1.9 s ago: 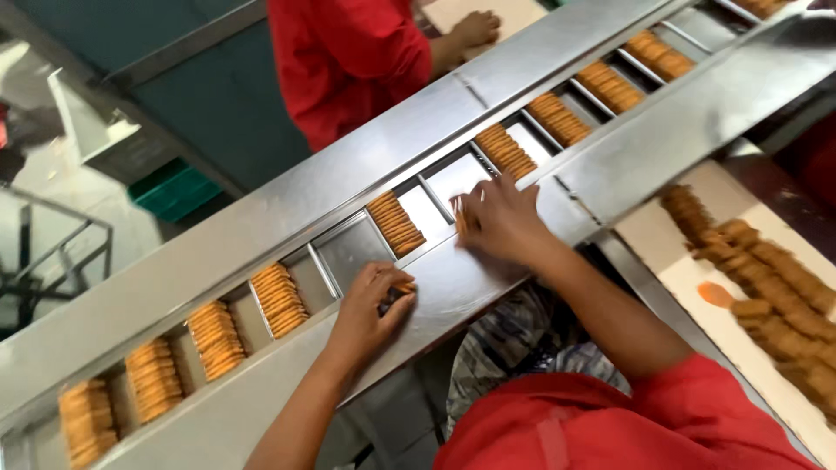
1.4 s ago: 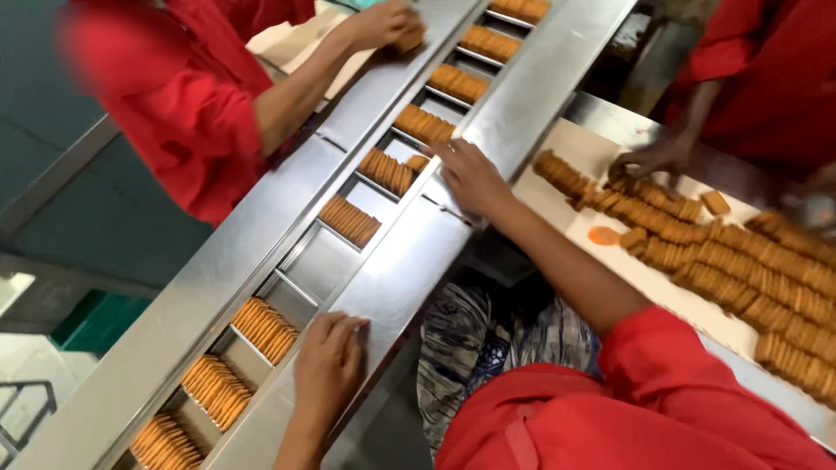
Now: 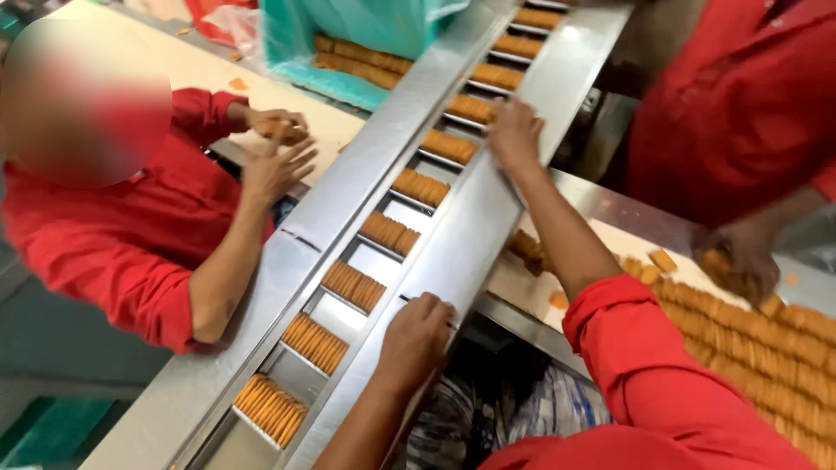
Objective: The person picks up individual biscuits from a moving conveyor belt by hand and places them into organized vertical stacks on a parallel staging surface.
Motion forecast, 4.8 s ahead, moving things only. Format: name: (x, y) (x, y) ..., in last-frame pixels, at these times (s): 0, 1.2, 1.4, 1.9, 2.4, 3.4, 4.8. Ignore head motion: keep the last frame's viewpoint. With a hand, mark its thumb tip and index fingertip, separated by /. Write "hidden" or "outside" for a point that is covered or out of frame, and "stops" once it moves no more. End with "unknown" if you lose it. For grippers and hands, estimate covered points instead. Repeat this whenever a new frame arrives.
stack of golden biscuits: hidden (600, 310) (581, 304) (581, 322) (556, 301) hidden hidden
stack of golden biscuits: hidden (660, 346) (656, 341) (638, 339) (595, 311) hidden hidden
left hand: (444, 323)/(451, 315) (581, 326)/(593, 287) (594, 341)/(597, 295) (586, 344)/(589, 306) (567, 319)/(581, 294) (502, 338)/(510, 300) (630, 353)/(622, 304)
right hand: (489, 131)/(495, 106) (616, 352)/(644, 325) (637, 359)/(656, 323) (660, 361)/(629, 320) (585, 329)/(593, 294) (460, 329)/(451, 295) (624, 350)/(645, 305)

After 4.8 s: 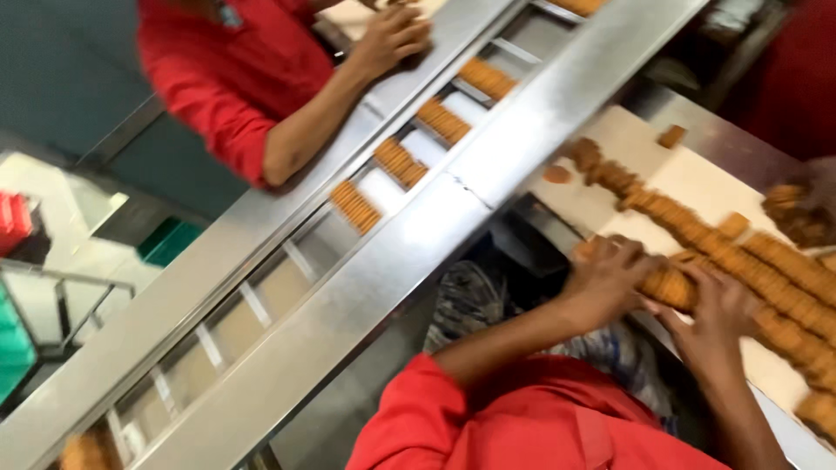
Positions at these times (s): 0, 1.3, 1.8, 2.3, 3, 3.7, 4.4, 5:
stack of golden biscuits: hidden (691, 293) (665, 294) (373, 253) hidden hidden hidden hidden
stack of golden biscuits: hidden (757, 343) (720, 331) (493, 174) hidden hidden hidden hidden
stack of golden biscuits: hidden hidden hidden hidden hidden (784, 391) (772, 394) (720, 354)
stack of golden biscuits: hidden hidden hidden hidden hidden outside outside (779, 398)
left hand: (646, 312)/(652, 263) (641, 297)/(656, 265) (681, 348)/(698, 308) (439, 274)/(420, 239) (306, 309)/(302, 289) (694, 377)/(721, 366) (743, 420)/(774, 382) (743, 403)/(752, 367)
right hand: (641, 309)/(678, 270) (698, 352)/(746, 330) (686, 341)/(712, 314) (486, 201)/(479, 163) (497, 153)/(490, 136) (791, 445)/outside (788, 450)/(815, 410) (737, 405)/(777, 375)

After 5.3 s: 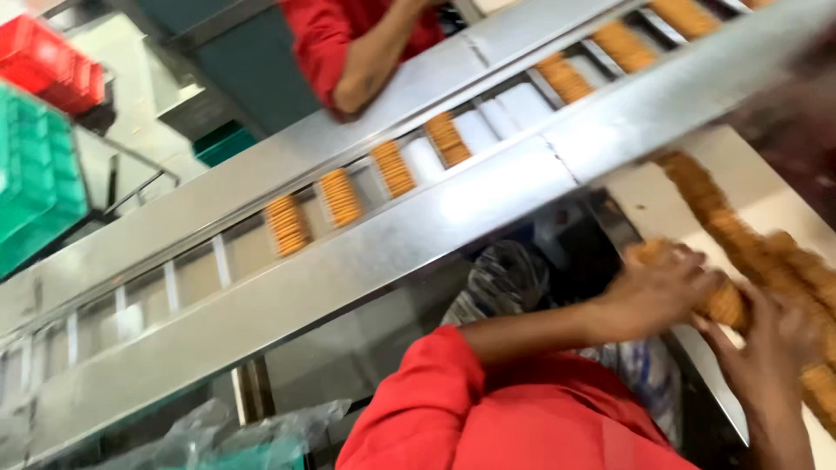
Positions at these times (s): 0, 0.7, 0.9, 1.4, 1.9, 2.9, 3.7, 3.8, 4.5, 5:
stack of golden biscuits: (657, 261) (258, 184) (258, 184) hidden hidden hidden hidden hidden hidden hidden
stack of golden biscuits: (729, 303) (335, 252) (283, 241) hidden hidden hidden hidden hidden hidden hidden
stack of golden biscuits: hidden hidden hidden (781, 331) (796, 366) (456, 211) hidden hidden hidden hidden
stack of golden biscuits: hidden hidden hidden outside outside (538, 194) hidden hidden hidden hidden
stack of golden biscuits: hidden hidden hidden hidden hidden hidden hidden outside (826, 469) (774, 446)
left hand: (697, 328)/(714, 284) (292, 232)/(278, 183) (241, 220)/(221, 185) (390, 278)/(385, 280) (738, 387)/(786, 363) (523, 236)/(506, 196) (477, 269)/(492, 237) (553, 304)/(578, 280) outside outside/(823, 465)
right hand: (688, 326)/(731, 287) (348, 296)/(323, 276) (299, 269)/(275, 258) (561, 316)/(549, 286) (762, 419)/(815, 406) (532, 227)/(518, 187) (570, 255)/(554, 235) (621, 318)/(604, 290) outside outside

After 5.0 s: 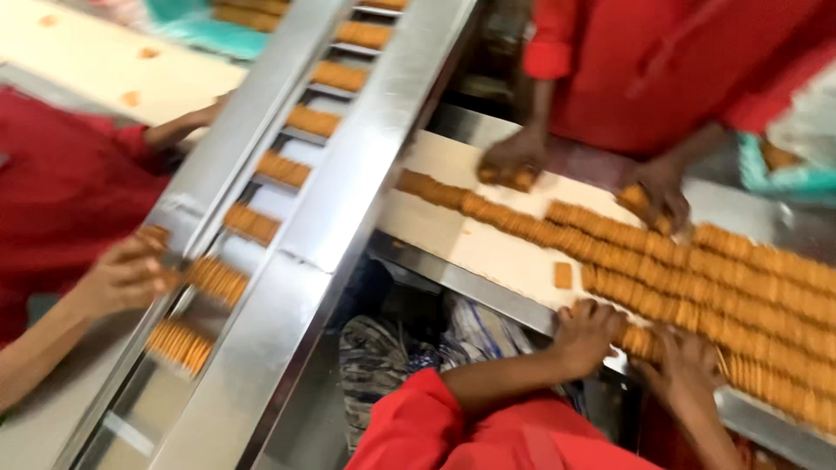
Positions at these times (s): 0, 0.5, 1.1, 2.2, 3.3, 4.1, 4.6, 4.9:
stack of golden biscuits: (590, 324) (330, 306) (137, 379) hidden hidden hidden hidden hidden
stack of golden biscuits: (650, 345) (377, 288) (200, 296) hidden hidden hidden hidden hidden
stack of golden biscuits: hidden hidden hidden (592, 284) (151, 386) hidden hidden hidden
stack of golden biscuits: hidden hidden hidden (649, 304) (290, 344) (112, 466) hidden hidden
left hand: (614, 353)/(621, 313) (396, 304)/(359, 268) (160, 415)/(105, 378) (610, 317)/(610, 273) (183, 406)/(162, 357) outside (200, 382)/(186, 369) (345, 344)/(333, 317)
right hand: (631, 366)/(651, 326) (395, 307)/(378, 264) (270, 277)/(244, 271) (630, 322)/(646, 290) (297, 365)/(264, 351) outside (382, 326)/(366, 305) (539, 253)/(576, 215)

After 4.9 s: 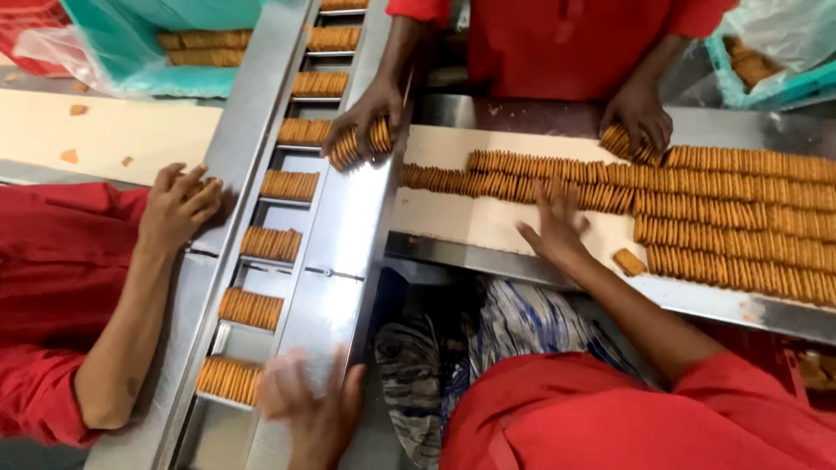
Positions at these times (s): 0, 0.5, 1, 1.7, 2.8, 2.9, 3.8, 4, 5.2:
stack of golden biscuits: (564, 193) (548, 195) (524, 185) outside hidden hidden hidden hidden hidden
stack of golden biscuits: hidden hidden hidden (438, 196) (466, 177) (468, 181) (241, 225) (241, 225) hidden
stack of golden biscuits: hidden hidden hidden hidden hidden hidden hidden (592, 237) (565, 236)
stack of golden biscuits: hidden hidden hidden hidden hidden hidden hidden (648, 250) (618, 240)
left hand: (356, 370)/(336, 349) (414, 346)/(447, 326) (345, 320)/(309, 297) (411, 360)/(410, 344) (432, 367)/(428, 336) (432, 366)/(427, 335) (421, 372)/(426, 330) (421, 348)/(426, 329) (600, 264)/(592, 228)
right hand: (515, 226)/(538, 180) (516, 211)/(535, 181) (501, 209)/(516, 176) outside (450, 191)/(463, 165) (457, 194)/(466, 166) (314, 234)/(282, 228) (418, 268)/(382, 264) (605, 270)/(614, 231)

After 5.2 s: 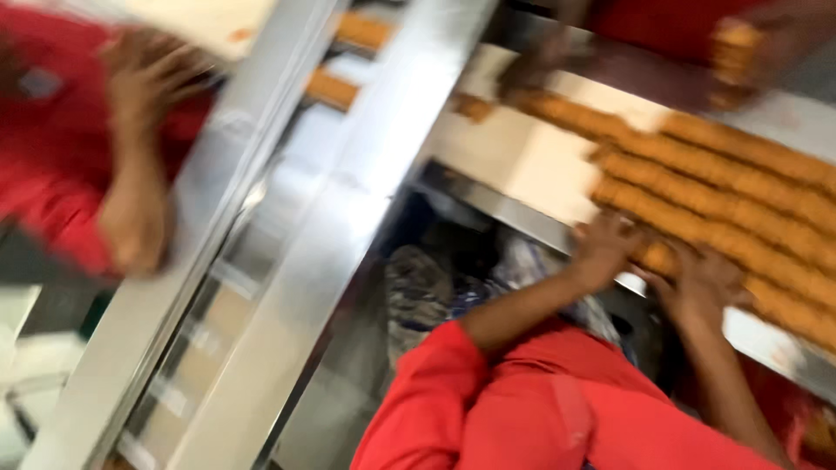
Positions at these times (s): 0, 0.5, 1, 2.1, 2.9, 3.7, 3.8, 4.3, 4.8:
stack of golden biscuits: (611, 240) (442, 205) (217, 231) hidden hidden hidden hidden hidden hidden
stack of golden biscuits: (669, 261) (625, 236) (200, 377) hidden hidden hidden hidden hidden hidden
stack of golden biscuits: hidden hidden hidden (573, 170) (533, 201) (467, 170) (427, 168) (251, 174) hidden
stack of golden biscuits: hidden hidden hidden (637, 195) (598, 224) (574, 195) (558, 171) (268, 236) (226, 169)
left hand: (639, 274)/(646, 235) (514, 201)/(531, 177) (246, 191)/(246, 184) (564, 255)/(586, 223) (538, 223)/(540, 182) (505, 210)/(506, 178) (457, 213)/(456, 173) (223, 182)/(210, 164) (186, 194)/(169, 172)
right hand: (641, 281)/(670, 245) (608, 228)/(628, 198) (315, 329)/(278, 298) (446, 230)/(418, 208) (586, 244)/(602, 208) (555, 216)/(564, 179) (530, 197)/(540, 151) (292, 266)/(256, 226) (335, 197)/(304, 183)

